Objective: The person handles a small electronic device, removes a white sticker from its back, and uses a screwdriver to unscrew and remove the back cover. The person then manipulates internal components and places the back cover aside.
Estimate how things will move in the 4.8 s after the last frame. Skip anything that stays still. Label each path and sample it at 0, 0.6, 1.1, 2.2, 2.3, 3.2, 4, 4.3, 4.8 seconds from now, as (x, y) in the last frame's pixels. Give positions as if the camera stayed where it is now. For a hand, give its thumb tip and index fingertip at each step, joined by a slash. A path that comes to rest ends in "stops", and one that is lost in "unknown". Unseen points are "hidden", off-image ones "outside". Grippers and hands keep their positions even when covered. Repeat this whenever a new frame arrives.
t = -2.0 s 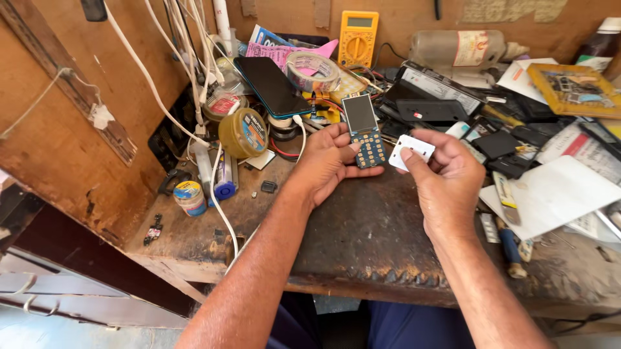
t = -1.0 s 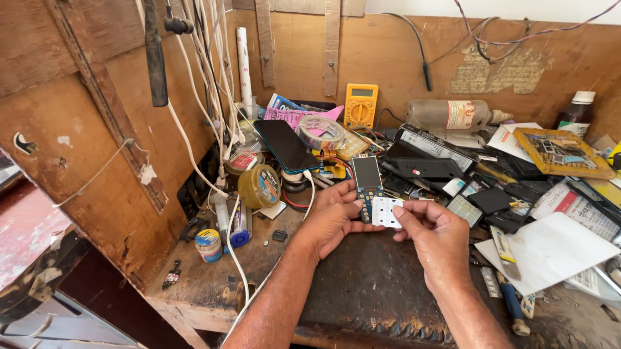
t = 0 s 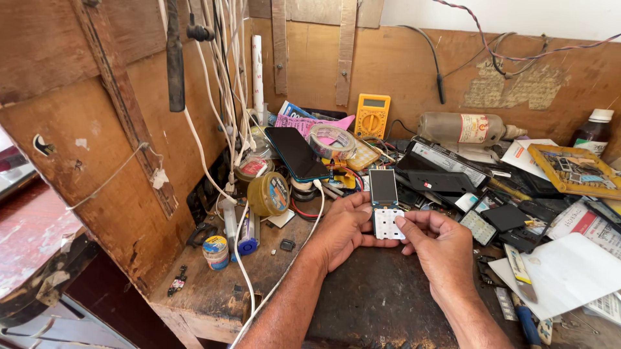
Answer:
left hand: (373, 205)/(386, 201) (372, 202)/(384, 199) (372, 205)/(386, 200) (373, 221)/(388, 200) (375, 220)/(388, 202) stops

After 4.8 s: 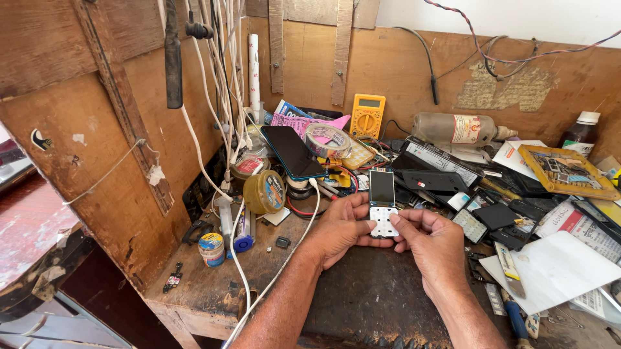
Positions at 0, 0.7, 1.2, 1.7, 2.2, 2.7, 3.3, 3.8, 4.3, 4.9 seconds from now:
left hand: (376, 222)/(386, 201) (376, 223)/(388, 202) (377, 223)/(386, 201) (376, 224)/(387, 203) (378, 211)/(387, 205) (377, 223)/(386, 205) (377, 221)/(386, 203) (377, 221)/(386, 199) (376, 217)/(381, 195) (379, 208)/(384, 202)

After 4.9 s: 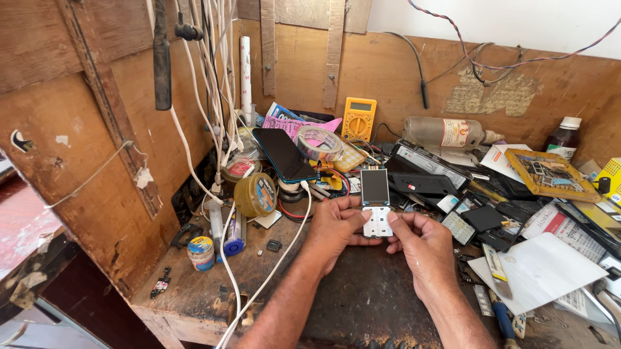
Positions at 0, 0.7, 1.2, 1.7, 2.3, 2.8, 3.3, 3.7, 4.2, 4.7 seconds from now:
phone circuit board with screen: (376, 203) (376, 204) (382, 199) (381, 201) (386, 201) (384, 202) (384, 201) (380, 202) (388, 214) (380, 220)
white keypad dome sticker: (377, 221) (376, 224) (382, 216) (380, 218) (386, 219) (385, 219) (384, 219) (381, 221) (387, 233) (383, 240)
left hand: (369, 211)/(374, 204) (370, 210)/(375, 202) (374, 216)/(376, 207) (375, 223)/(375, 211) (377, 225)/(378, 211) (378, 220)/(378, 209) (377, 229)/(378, 206) (372, 214)/(375, 207) (376, 218)/(380, 213) (372, 212)/(371, 197)

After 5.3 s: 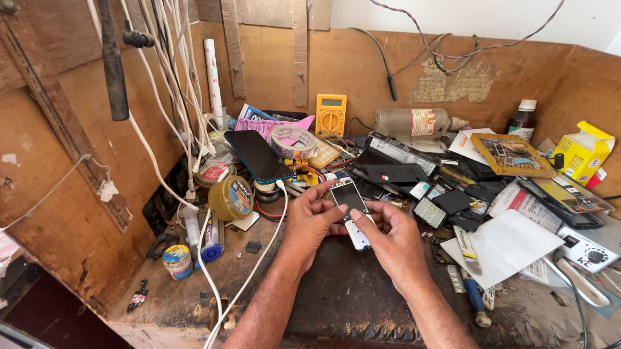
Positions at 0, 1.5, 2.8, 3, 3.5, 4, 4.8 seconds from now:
phone circuit board with screen: (352, 213) (359, 222) (359, 220) (359, 220) (358, 217) (358, 217) (346, 202)
left hand: (346, 208)/(338, 183) (348, 207)/(341, 186) (345, 205)/(339, 183) (345, 205)/(340, 183) (342, 204)/(339, 182) (344, 202)/(342, 183) (458, 183)/(457, 170)
right hand: (355, 216)/(357, 211) (364, 217)/(356, 222) (386, 211)/(365, 222) (383, 211)/(364, 222) (380, 211)/(359, 220) (381, 210)/(354, 211) (353, 222)/(362, 213)

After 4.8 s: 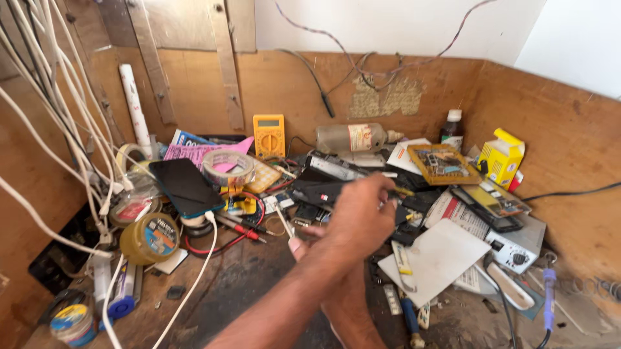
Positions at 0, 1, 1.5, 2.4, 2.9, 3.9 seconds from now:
flat black phone battery: hidden hidden hidden (452, 246) (439, 248) (439, 248)
phone front housing with keypad: (374, 220) (374, 220) (374, 220) (374, 220) (371, 202) (364, 163)
left hand: (393, 198)/(391, 186) (392, 226)/(381, 196) (387, 230)/(382, 208) (444, 265)/(430, 228) (389, 229)/(368, 199) (361, 159)/(357, 156)

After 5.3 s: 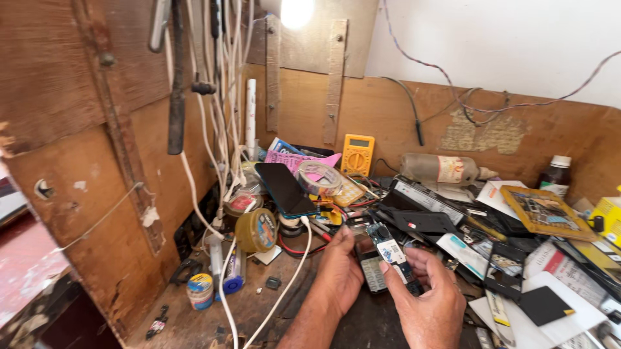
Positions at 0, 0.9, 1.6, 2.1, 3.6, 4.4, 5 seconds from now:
phone circuit board with screen: (391, 255) (381, 253) (376, 250) (376, 250) (374, 251) (373, 250) (369, 250)
right hand: (386, 267)/(409, 251) (373, 265)/(395, 246) (369, 259)/(386, 249) (368, 260)/(385, 248) (367, 260)/(384, 249) (366, 263)/(380, 248) (363, 263)/(374, 245)

